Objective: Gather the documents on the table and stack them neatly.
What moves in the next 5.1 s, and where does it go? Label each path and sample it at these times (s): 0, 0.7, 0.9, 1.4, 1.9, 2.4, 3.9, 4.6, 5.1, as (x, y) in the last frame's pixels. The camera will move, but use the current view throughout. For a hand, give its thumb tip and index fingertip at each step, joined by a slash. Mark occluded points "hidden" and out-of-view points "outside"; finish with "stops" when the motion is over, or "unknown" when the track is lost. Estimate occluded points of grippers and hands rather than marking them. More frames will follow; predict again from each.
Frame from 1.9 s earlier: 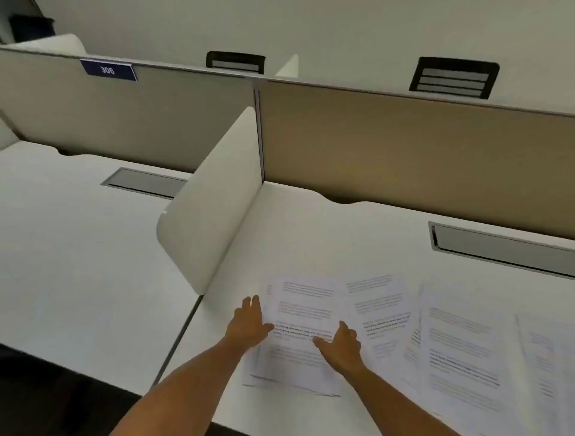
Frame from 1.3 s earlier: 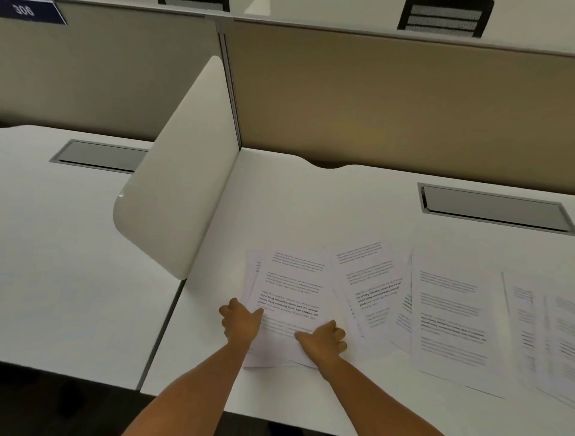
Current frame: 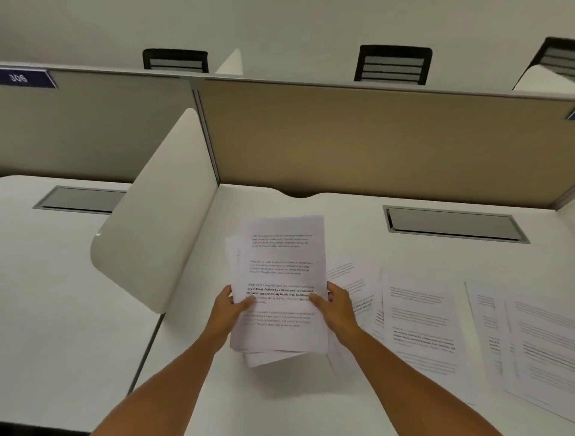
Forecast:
stack of printed papers: (280, 288) (338, 302) (338, 302) (334, 296) (334, 295) (327, 296) (428, 322) (412, 327) (414, 329)
left hand: (255, 298)/(247, 288) (314, 303)/(308, 298) (318, 307)/(310, 303) (321, 295)/(296, 299) (321, 295)/(294, 297) (307, 295)/(300, 295) (404, 299)/(396, 289) (391, 315)/(370, 304) (389, 315)/(378, 301)
right hand: (308, 294)/(310, 284) (357, 300)/(358, 294) (358, 300)/(357, 297) (351, 281)/(362, 272) (344, 280)/(359, 269) (340, 279)/(342, 280) (451, 312)/(451, 309) (430, 322)/(441, 317) (432, 327)/(446, 313)

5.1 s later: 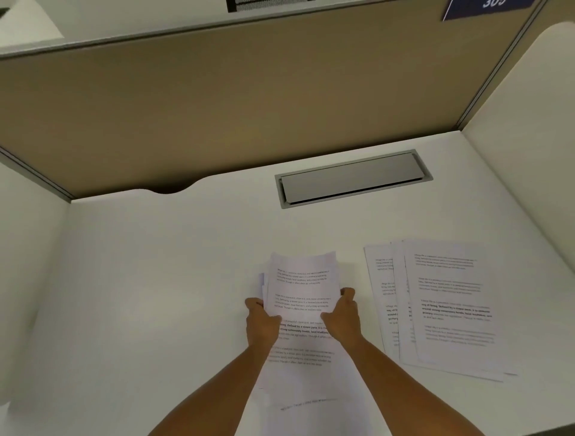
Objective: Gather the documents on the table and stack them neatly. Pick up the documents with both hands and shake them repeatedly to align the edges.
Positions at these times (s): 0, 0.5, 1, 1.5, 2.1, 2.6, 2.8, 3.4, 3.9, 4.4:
stack of printed papers: (303, 328) (304, 335) (332, 333) (421, 310) (436, 303) (440, 304) (442, 301) (428, 299) (426, 292) (404, 283)
pile of printed sheets: (438, 308) (438, 308) (438, 308) (438, 308) (438, 308) (438, 308) (422, 298) hidden hidden hidden
left hand: (278, 318)/(263, 307) (279, 325)/(280, 310) (303, 314)/(295, 296) (390, 289)/(375, 291) (408, 291)/(394, 285) (407, 283)/(396, 283) (410, 283)/(405, 285) (410, 288)/(395, 277) (412, 288)/(400, 271) (378, 277)/(369, 259)
right hand: (325, 317)/(340, 295) (325, 329)/(332, 320) (359, 341)/(366, 326) (453, 315)/(460, 303) (463, 304)/(465, 299) (461, 305)/(482, 299) (462, 303)/(490, 292) (453, 293)/(472, 285) (455, 286)/(462, 278) (442, 280)/(438, 266)

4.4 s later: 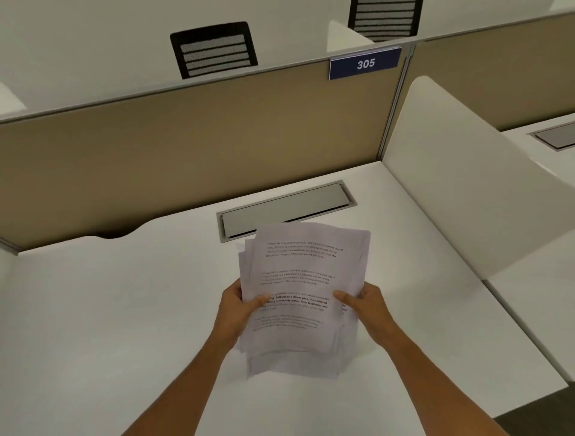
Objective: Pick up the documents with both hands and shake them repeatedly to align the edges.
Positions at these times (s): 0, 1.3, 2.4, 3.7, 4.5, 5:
stack of printed papers: (301, 299) (218, 333) (213, 340) (231, 337) (229, 355) (222, 352)
left hand: (273, 295)/(267, 280) (197, 346)/(190, 329) (184, 345)/(175, 328) (208, 354)/(207, 352) (185, 338)/(192, 339) (169, 349)/(164, 353)
right hand: (335, 294)/(336, 281) (241, 329)/(243, 315) (235, 322)/(248, 302) (252, 328)/(247, 320) (233, 330)/(233, 326) (263, 340)/(265, 329)

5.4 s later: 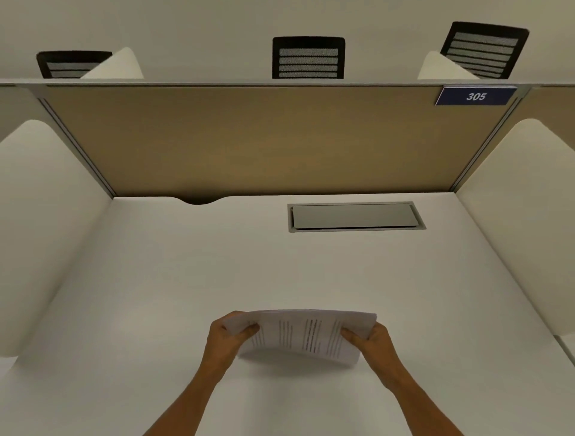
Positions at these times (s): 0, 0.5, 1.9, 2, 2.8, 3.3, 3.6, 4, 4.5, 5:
stack of printed papers: (300, 335) (301, 335) (304, 329) (303, 335) (300, 333) (321, 297) (327, 308) (323, 310) (317, 323) (307, 317)
left hand: (256, 330)/(255, 318) (255, 334)/(258, 323) (255, 339)/(259, 329) (257, 343)/(257, 329) (253, 344)/(250, 336) (267, 310)/(269, 305) (304, 294)/(307, 274) (308, 285)/(308, 277) (297, 304)/(296, 298) (279, 302)/(282, 291)
right hand: (343, 330)/(343, 319) (344, 333)/(341, 321) (346, 333)/(348, 324) (345, 337)/(345, 328) (344, 336)/(341, 329) (360, 283)/(359, 275) (351, 282)/(345, 268) (348, 289)/(347, 287) (356, 308)/(351, 301) (340, 301)/(337, 293)

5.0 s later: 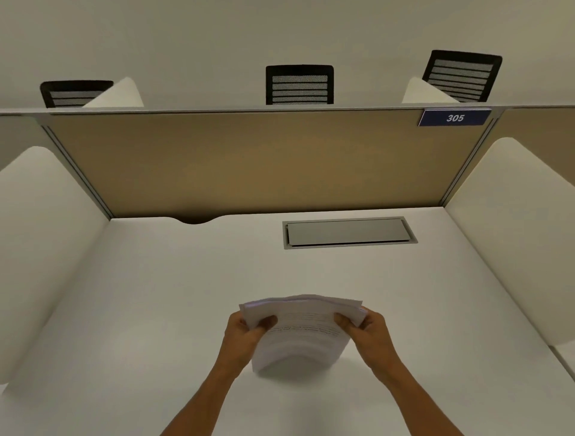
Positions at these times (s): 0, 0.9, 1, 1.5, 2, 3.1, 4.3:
stack of printed papers: (302, 332) (301, 334) (300, 339) (302, 341) (297, 339) (298, 350) (288, 349)
left hand: (275, 318)/(277, 306) (273, 331)/(275, 313) (274, 338)/(278, 322) (274, 348)/(274, 327) (253, 334)/(250, 317) (251, 341)/(258, 332) (242, 355)/(248, 345)
right hand: (334, 315)/(331, 307) (330, 327)/(323, 322) (328, 334)/(322, 326) (330, 341)/(324, 334) (328, 333)/(323, 335) (354, 341)/(350, 339) (338, 347)/(332, 336)

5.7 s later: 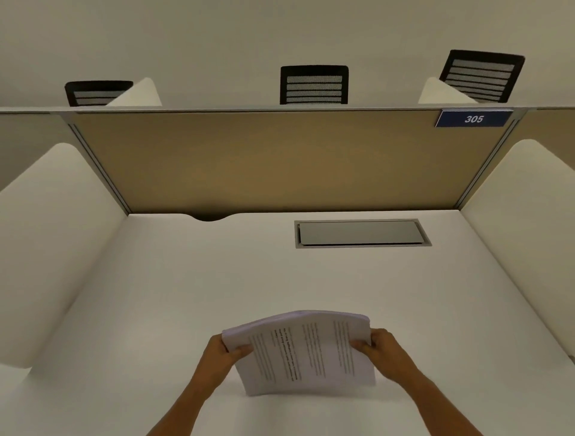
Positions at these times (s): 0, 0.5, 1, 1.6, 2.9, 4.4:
stack of printed papers: (301, 352) (304, 345) (311, 355) (311, 357) (314, 364) (297, 381)
left hand: (250, 349)/(251, 337) (248, 346)/(252, 340) (262, 355)/(269, 348) (263, 358)/(269, 351) (263, 347)/(270, 331) (265, 373)/(267, 356)
right hand: (351, 341)/(350, 347) (357, 347)/(353, 354) (363, 356)/(355, 350) (361, 358)/(353, 350) (356, 335)/(356, 343) (329, 363)/(320, 362)

